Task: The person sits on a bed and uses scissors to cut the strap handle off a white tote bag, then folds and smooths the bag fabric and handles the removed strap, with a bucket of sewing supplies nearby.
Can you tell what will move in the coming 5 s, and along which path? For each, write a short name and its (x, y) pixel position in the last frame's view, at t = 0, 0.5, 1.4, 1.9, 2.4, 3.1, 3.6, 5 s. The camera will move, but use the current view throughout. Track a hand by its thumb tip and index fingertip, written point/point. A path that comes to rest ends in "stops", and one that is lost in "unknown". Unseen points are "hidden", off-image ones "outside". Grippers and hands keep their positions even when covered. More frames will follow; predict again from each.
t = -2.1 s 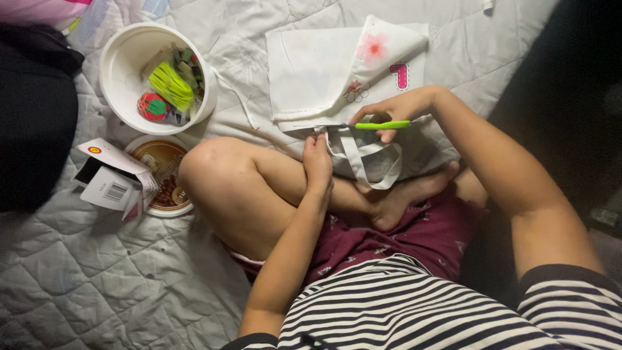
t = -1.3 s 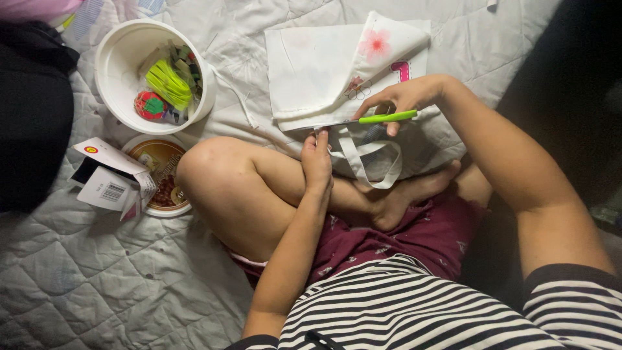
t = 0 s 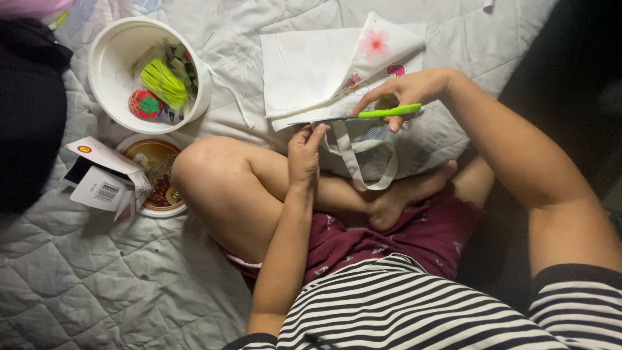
green-handled scissors: (364, 115) (355, 118) (451, 10) (460, 4) stops
white printed tote bag fabric: (331, 74) (331, 76) (339, 80) (326, 74) (336, 24) (352, 80) (349, 84) (354, 89)
white fabric strap: (354, 150) (356, 151) (371, 56) outside outside outside outside outside
left hand: (321, 127)/(326, 127) (324, 131)/(330, 132) (399, 44)/(403, 47) (314, 86)/(313, 79) (291, 36)/(277, 10) (308, 126)/(311, 101) (283, 69)/(273, 62) (280, 57)/(266, 48)
right hand: (391, 139)/(351, 117) (386, 141)/(344, 121) (449, 35)/(456, 13) (380, 73)/(373, 28) (391, 2)/outside (424, 63)/(424, 56) (411, 73)/(428, 59) (403, 4)/outside

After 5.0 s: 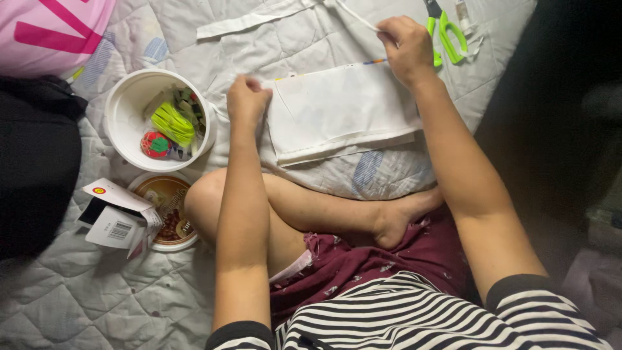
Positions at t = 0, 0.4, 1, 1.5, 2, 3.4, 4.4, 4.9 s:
white fabric strap: (321, 4) (285, 48) (297, 75) (325, 62) (346, 66) (386, 68) (398, 58) (416, 70)
left hand: (270, 89)/(256, 82) (315, 66)/(318, 62) (265, 80)/(262, 78) (253, 72)/(239, 75) (248, 80)/(234, 72) (311, 90)/(309, 72) (319, 70)/(309, 67) (358, 102)/(356, 96)
right hand: (382, 36)/(380, 32) (370, 88)/(361, 90) (434, 46)/(435, 47) (407, 55)/(412, 56) (408, 57)/(417, 55) (415, 57)/(419, 58) (414, 57)/(420, 58) (426, 61)/(429, 54)

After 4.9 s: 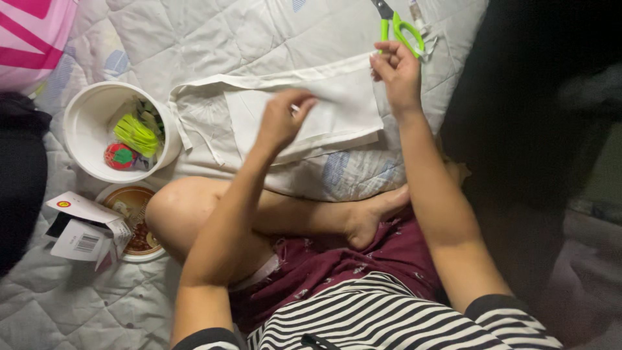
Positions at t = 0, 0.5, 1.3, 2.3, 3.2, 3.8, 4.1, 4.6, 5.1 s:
green-handled scissors: (395, 22) (395, 22) (370, 53) (353, 127) (308, 155) (318, 141) (360, 60) stops
white fabric strap: (262, 82) (227, 85) (205, 104) (209, 101) (207, 98) (206, 97) (125, 16) (160, 24) (174, 29)
left hand: (312, 103)/(311, 97) (299, 104)/(294, 97) (282, 116)/(264, 80) (286, 111)/(271, 78) (290, 111)/(268, 74) (272, 95)/(249, 61) (189, 53)/(161, 12) (183, 50)/(186, 23) (230, 62)/(194, 15)
right hand: (374, 60)/(377, 54) (331, 109)/(333, 106) (363, 67)/(373, 39) (346, 126)/(343, 109) (311, 186)/(311, 143) (325, 169)/(332, 128) (354, 91)/(377, 56) (338, 84)/(338, 64) (340, 76)/(344, 70)

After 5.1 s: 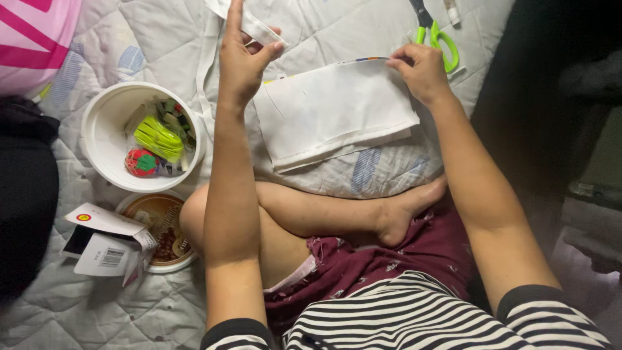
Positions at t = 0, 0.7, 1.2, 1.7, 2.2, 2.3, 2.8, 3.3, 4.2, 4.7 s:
white fabric strap: (222, 10) (258, 42) (283, 47) (280, 63) (244, 34) (256, 52) (281, 66) (280, 69) (261, 64) (266, 84)
left hand: (280, 47)/outside (347, 111)/(328, 57) (324, 83)/(333, 81) (243, 55)/(248, 48) (198, 15)/(162, 2) (200, 7)/outside (346, 121)/(339, 116) (347, 127)/(351, 109) (234, 54)/(222, 35) (250, 85)/(235, 75)
right hand: (389, 62)/(393, 55) (349, 103)/(346, 97) (368, 113)/(366, 108) (402, 86)/(402, 82) (402, 108)/(402, 103) (394, 114)/(394, 110) (360, 138)/(354, 130) (359, 138)/(354, 134) (378, 90)/(378, 81) (391, 51)/(397, 50)

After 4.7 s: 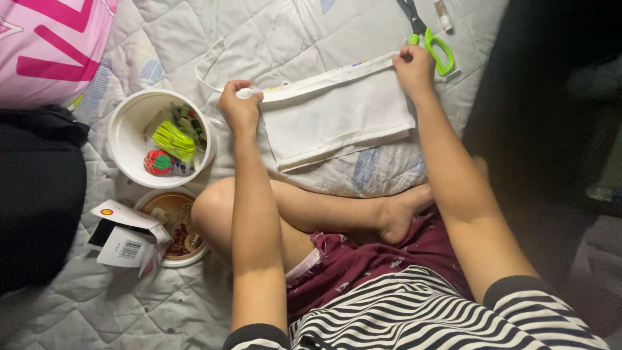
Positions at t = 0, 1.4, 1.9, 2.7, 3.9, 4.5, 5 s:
white printed tote bag fabric: (336, 115) (336, 115) (336, 115) (336, 115) (336, 115) (337, 110) (337, 100)
white fabric strap: (277, 93) (278, 86) (278, 84) (279, 80) (273, 80) stops
left hand: (262, 95)/(248, 86) (261, 88)/(247, 93) (260, 88)/(247, 94) (261, 81)/(248, 89) (255, 89)/(229, 89) (266, 99)/(257, 101) (257, 96)/(252, 96)

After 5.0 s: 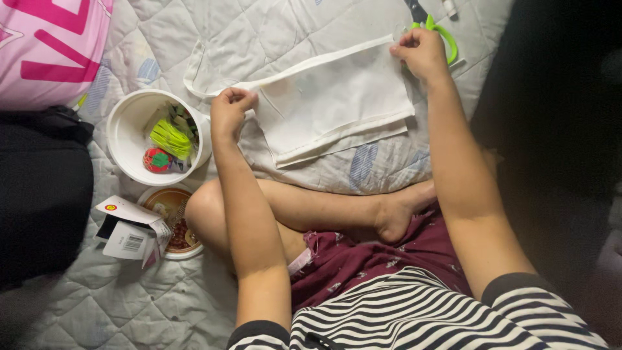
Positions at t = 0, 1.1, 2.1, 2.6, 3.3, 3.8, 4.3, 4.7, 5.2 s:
white printed tote bag fabric: (332, 99) (330, 93) (331, 96) (329, 95) (336, 97) (336, 98) (332, 97) (334, 95) (346, 107)
white fabric strap: (267, 81) (205, 95) (210, 99) (232, 94) (238, 92) (237, 88) (234, 87) (236, 86) (252, 96)
left hand: (256, 97)/(250, 97) (247, 74)/(244, 76) (253, 84)/(247, 82) (315, 84)/(312, 58) (327, 66)/(320, 45) (326, 73)/(319, 71) (318, 75)/(310, 75) (303, 75)/(300, 71) (297, 97)/(298, 88)
right hand: (392, 52)/(398, 50) (388, 43)/(397, 41) (386, 46)/(396, 41) (385, 46)/(396, 37) (398, 56)/(407, 53) (406, 48)/(417, 46) (401, 44)/(412, 43) (399, 44)/(401, 35) (414, 72)/(409, 67)

